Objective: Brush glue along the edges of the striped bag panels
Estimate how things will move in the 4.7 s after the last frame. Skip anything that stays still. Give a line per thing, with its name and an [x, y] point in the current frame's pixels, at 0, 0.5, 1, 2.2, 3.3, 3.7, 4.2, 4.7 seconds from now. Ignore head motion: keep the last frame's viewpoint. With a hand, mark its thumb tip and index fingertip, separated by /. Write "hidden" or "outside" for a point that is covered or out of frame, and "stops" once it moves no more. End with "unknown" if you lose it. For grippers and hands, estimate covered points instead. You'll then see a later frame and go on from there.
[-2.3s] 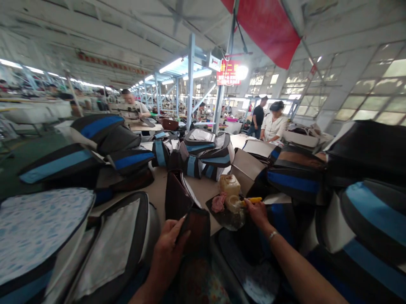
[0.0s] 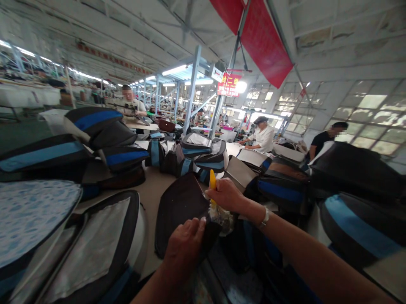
yellow-handled glue brush: [213, 193] [235, 173] [196, 201] [206, 176] [221, 204] [234, 187] [219, 191] [220, 199]
dark striped bag panel with gray lining: [185, 213] [186, 212] [178, 229] [187, 227] [175, 201] [183, 210] stops
left hand: [195, 233]/[204, 220] [187, 222]/[193, 211] [157, 215]/[156, 209] [167, 210]/[169, 207] [207, 220]/[202, 207] [198, 225]/[202, 215] [199, 231]/[205, 224] [200, 220]/[203, 219]
right hand: [209, 190]/[217, 197] [233, 166]/[234, 174] [201, 189]/[199, 197] [203, 169]/[202, 178] [225, 198]/[226, 206] [233, 180]/[233, 184] [210, 191]/[216, 199] [219, 198]/[217, 201]

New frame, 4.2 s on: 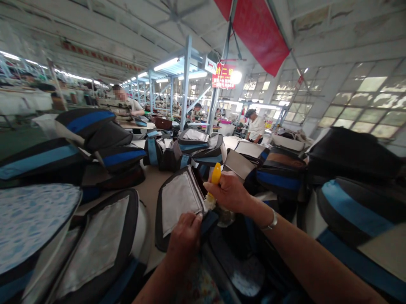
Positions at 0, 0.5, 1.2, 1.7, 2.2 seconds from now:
yellow-handled glue brush: [214, 184] [216, 192] [230, 188] [194, 203] [200, 182]
dark striped bag panel with gray lining: [183, 209] [184, 204] [187, 210] [168, 217] [166, 220]
left hand: [198, 224]/[204, 218] [198, 213]/[202, 213] [180, 209]/[181, 202] [172, 227]/[157, 207] [155, 209]/[157, 201]
right hand: [206, 184]/[212, 192] [215, 191]/[214, 194] [229, 181]/[230, 188] [198, 190]/[197, 200] [200, 171]/[204, 181]

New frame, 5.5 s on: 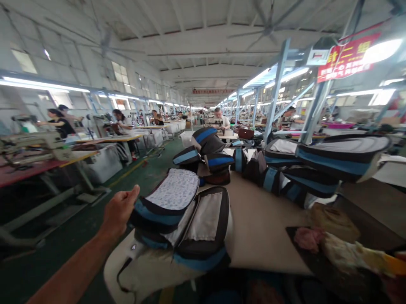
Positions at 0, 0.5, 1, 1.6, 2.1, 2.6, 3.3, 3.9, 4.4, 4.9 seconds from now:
yellow-handled glue brush: hidden hidden outside [358, 239] [362, 255] outside [380, 227] [373, 217] [335, 214] [353, 237]
striped bag panel with blue patterned lining: [168, 198] [172, 200] [222, 175] [285, 208] [279, 210] [291, 218] [304, 229] [299, 227] [299, 233] [278, 224]
left hand: [140, 187]/[137, 199] [159, 200]/[151, 199] [225, 155]/[215, 155] [281, 229]/[271, 218] [268, 226]/[265, 216] [279, 218]/[278, 213] [291, 224]/[295, 221] [286, 236]/[295, 229] [290, 245]/[303, 239] [266, 213]/[266, 204]

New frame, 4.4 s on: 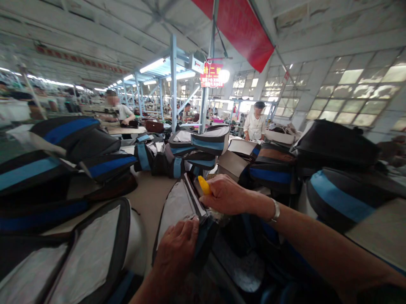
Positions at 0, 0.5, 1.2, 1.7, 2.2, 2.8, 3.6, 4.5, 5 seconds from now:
yellow-handled glue brush: [206, 189] [215, 201] [191, 200] [191, 174] [233, 165] [207, 202] [193, 208] [215, 198] [208, 205]
striped bag panel with blue patterned lining: [185, 221] [172, 223] [168, 219] [168, 223] [158, 223] [167, 221] [162, 219] [165, 219] [165, 221]
left hand: [187, 232]/[196, 219] [164, 215]/[164, 206] [156, 214]/[156, 206] [160, 213]/[162, 205] [138, 194]/[139, 187] [149, 200]/[162, 200] [179, 228]/[182, 225] [180, 220]/[180, 230] [178, 222]/[182, 209]
right hand: [199, 198]/[213, 201] [214, 186]/[216, 194] [192, 186]/[194, 194] [180, 172]/[179, 181] [232, 159]/[230, 163] [212, 197]/[210, 201] [191, 199]/[195, 205] [204, 197]/[205, 200] [198, 204]/[200, 207]

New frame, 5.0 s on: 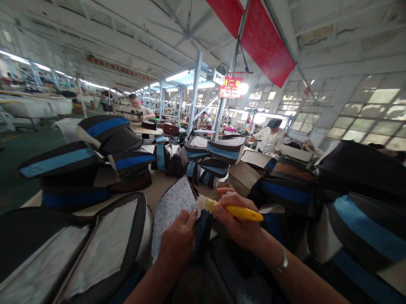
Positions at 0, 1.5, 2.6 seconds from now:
yellow-handled glue brush: [228, 210] [198, 210] [195, 195]
striped bag panel with blue patterned lining: [181, 220] [177, 229] [179, 229]
left hand: [193, 223]/[197, 211] [162, 220]/[158, 218] [174, 220]/[172, 210]
right hand: [219, 207]/[221, 211] [203, 201]/[206, 212] [195, 189]/[196, 193]

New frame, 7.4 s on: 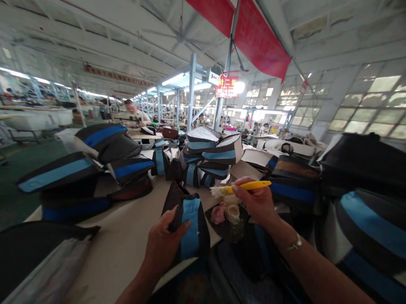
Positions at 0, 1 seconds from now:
yellow-handled glue brush: [241, 187] [213, 198]
dark striped bag panel with gray lining: [185, 221] [186, 229]
right hand: [236, 189]/[234, 189] [215, 198]/[213, 200]

